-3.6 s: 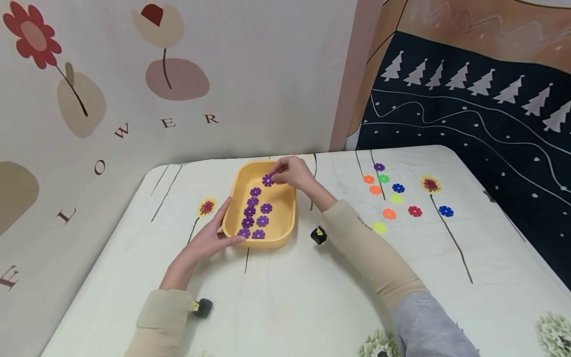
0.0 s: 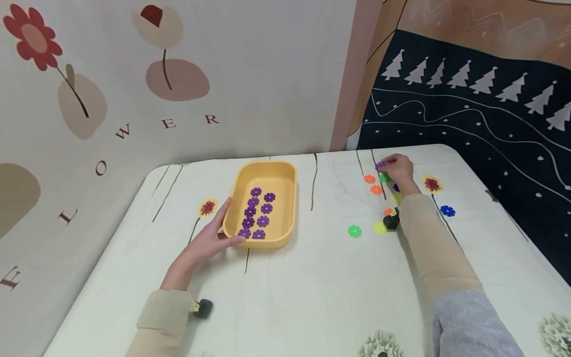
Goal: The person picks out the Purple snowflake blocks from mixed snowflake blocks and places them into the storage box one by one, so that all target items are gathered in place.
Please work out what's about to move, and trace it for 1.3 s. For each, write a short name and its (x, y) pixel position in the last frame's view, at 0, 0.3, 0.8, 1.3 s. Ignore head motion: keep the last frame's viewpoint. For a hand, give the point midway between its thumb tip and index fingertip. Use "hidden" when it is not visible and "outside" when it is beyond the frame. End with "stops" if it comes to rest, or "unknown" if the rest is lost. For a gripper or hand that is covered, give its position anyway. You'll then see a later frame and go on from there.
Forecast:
purple snowflake block: (381, 165) (368, 162) (320, 158) (279, 168)
right hand: (375, 164) (364, 158) (315, 154) (272, 165)

